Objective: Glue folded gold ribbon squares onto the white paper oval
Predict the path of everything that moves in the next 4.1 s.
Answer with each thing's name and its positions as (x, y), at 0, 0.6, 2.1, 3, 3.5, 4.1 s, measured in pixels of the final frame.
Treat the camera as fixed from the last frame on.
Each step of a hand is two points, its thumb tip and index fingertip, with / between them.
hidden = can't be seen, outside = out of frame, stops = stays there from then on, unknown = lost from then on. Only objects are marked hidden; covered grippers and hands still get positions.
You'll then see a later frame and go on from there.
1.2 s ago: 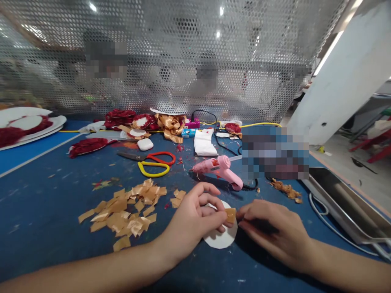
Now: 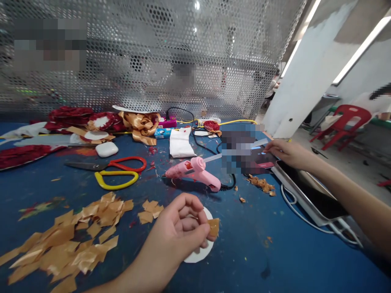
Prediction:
gold ribbon square: (213, 229) (210, 225) (218, 235) (220, 242) (221, 249) (222, 246)
left hand: (212, 224)/(199, 213) (212, 220)/(195, 210) (213, 242)/(211, 229) (213, 244)/(211, 233) (210, 254)/(216, 244) (209, 250)/(213, 243)
right hand: (271, 150)/(266, 152) (242, 199)/(238, 199) (227, 238)/(225, 246) (227, 244)/(247, 244) (228, 250)/(241, 252) (229, 249)/(241, 245)

